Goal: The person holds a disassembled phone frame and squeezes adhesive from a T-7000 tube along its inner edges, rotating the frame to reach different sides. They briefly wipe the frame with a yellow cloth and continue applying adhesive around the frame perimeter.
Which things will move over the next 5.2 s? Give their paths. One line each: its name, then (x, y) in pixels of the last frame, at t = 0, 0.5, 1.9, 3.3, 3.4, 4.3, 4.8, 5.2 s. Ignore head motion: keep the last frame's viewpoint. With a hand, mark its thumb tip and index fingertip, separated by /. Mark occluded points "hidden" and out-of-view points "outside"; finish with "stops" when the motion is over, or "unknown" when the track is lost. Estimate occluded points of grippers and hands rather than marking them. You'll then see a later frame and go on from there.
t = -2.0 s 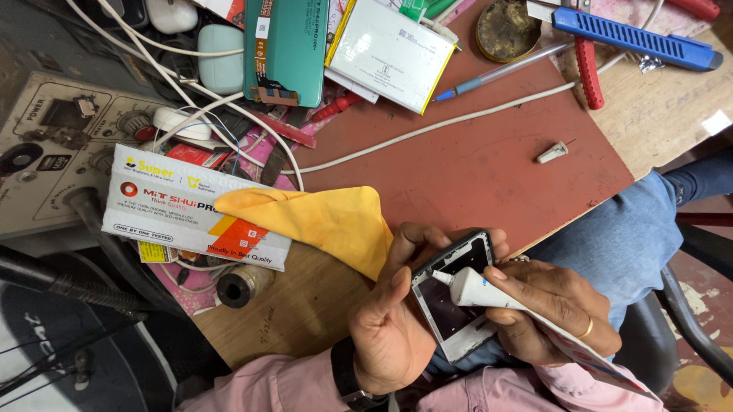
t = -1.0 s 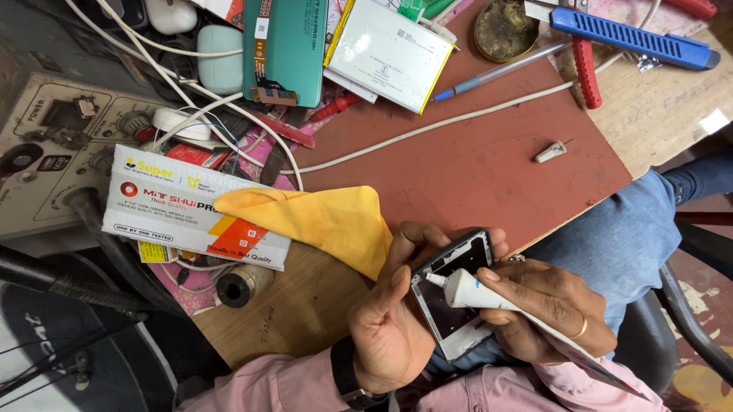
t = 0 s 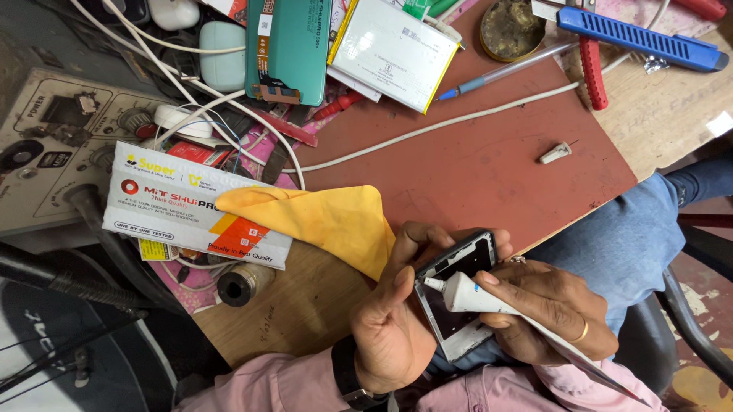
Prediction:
left hand: (405, 272)/(447, 246) (405, 273)/(448, 247) (406, 274)/(448, 241) (408, 255)/(456, 231) stops

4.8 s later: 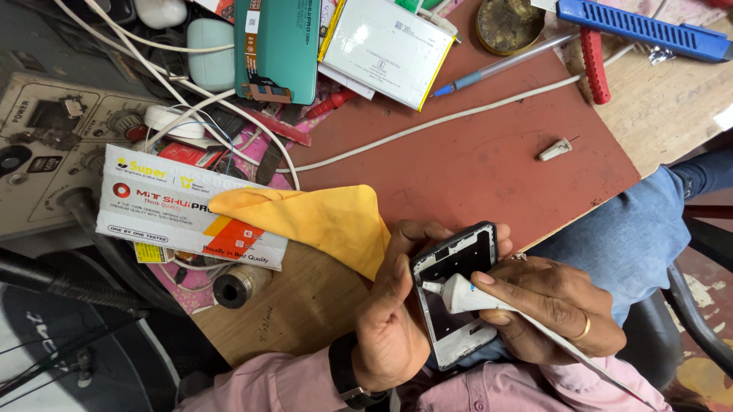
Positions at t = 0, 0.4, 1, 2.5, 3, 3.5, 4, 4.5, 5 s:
disassembled phone frame: (456, 317) (456, 319) (456, 319) (457, 273) (457, 274) (458, 277) stops
white adhesive tube: (535, 323) (534, 323) (535, 324) (541, 326) (541, 329) (540, 333) (540, 334) stops

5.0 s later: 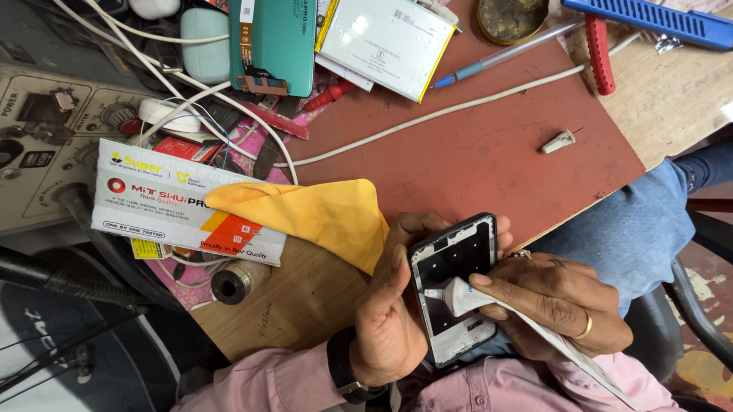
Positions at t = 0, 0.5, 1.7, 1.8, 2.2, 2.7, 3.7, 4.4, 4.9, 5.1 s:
disassembled phone frame: (456, 270) (456, 273) (449, 277) (447, 278) (453, 280) (452, 282) stops
white adhesive tube: (537, 328) (537, 334) (526, 336) (521, 335) (530, 340) (531, 343) (531, 346) stops
right hand: (466, 297)/(489, 274) (468, 300)/(488, 278) (462, 306)/(474, 283) (461, 306)/(472, 282) (466, 313)/(479, 284) (474, 321)/(483, 284) (472, 327)/(481, 291) (470, 329)/(478, 293) stops

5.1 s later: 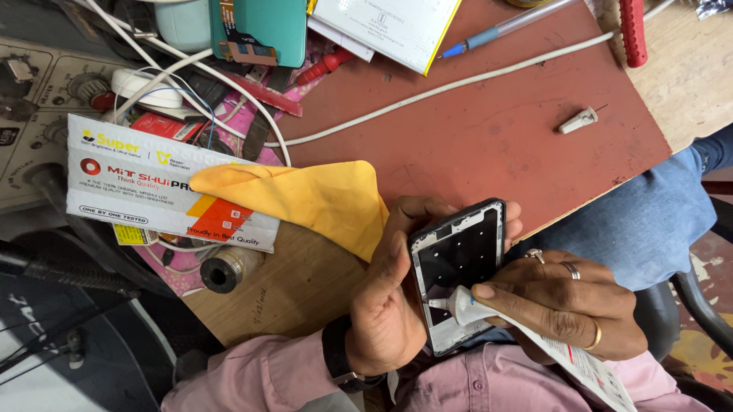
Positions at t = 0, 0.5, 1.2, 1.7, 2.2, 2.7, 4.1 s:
white adhesive tube: (545, 342) (546, 346) (555, 355) (555, 352) (554, 352) (554, 354) (551, 358)
right hand: (483, 320)/(491, 286) (484, 325)/(489, 292) (490, 333)/(499, 300) (489, 328)/(496, 294) (495, 329)/(495, 297) (502, 333)/(495, 301) (493, 337)/(488, 302)

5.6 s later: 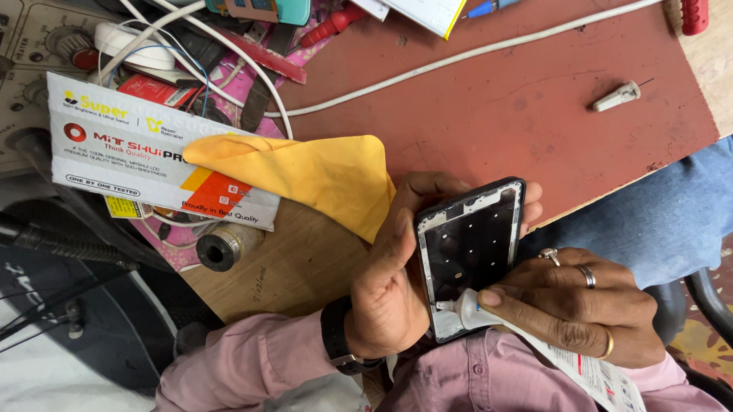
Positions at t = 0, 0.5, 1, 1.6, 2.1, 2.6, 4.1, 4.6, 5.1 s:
disassembled phone frame: (468, 257) (469, 257) (470, 257) (468, 259) (470, 264) (456, 253) (451, 209) stops
white adhesive tube: (553, 350) (555, 351) (555, 353) (556, 358) (559, 359) (584, 354) (504, 353) (501, 347) (498, 354)
left hand: (398, 215)/(462, 199) (398, 216)/(463, 199) (400, 215)/(464, 197) (398, 218)/(463, 199) (400, 224)/(465, 200) (353, 171)/(467, 136) (383, 178)/(500, 159) (381, 173)/(499, 160) (384, 172)/(501, 162)
right hand: (501, 328)/(494, 297) (502, 329)/(494, 299) (502, 331)/(495, 302) (504, 335)/(497, 307) (511, 339)/(498, 309) (567, 354)/(551, 307) (449, 337)/(454, 303) (437, 324)/(452, 298) (436, 334)/(450, 303)

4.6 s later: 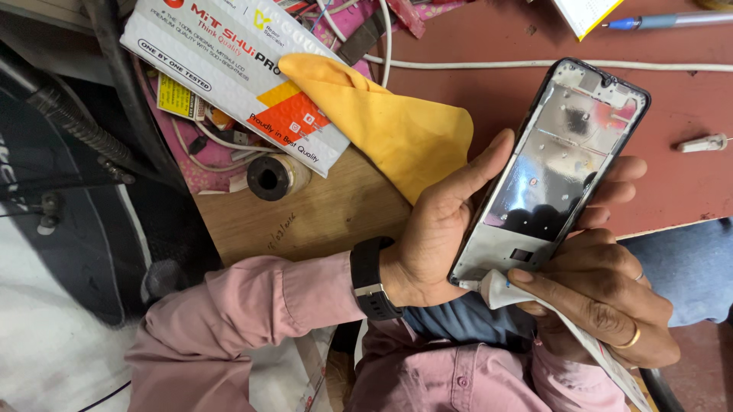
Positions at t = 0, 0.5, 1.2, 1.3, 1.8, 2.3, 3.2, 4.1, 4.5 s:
right hand: (495, 292)/(525, 268) (495, 300)/(527, 270) (496, 294)/(526, 271) (497, 290)/(526, 269) (501, 293)/(527, 265) (501, 292)/(527, 261) (514, 304)/(535, 256) (507, 292)/(539, 260) (508, 285)/(542, 253)

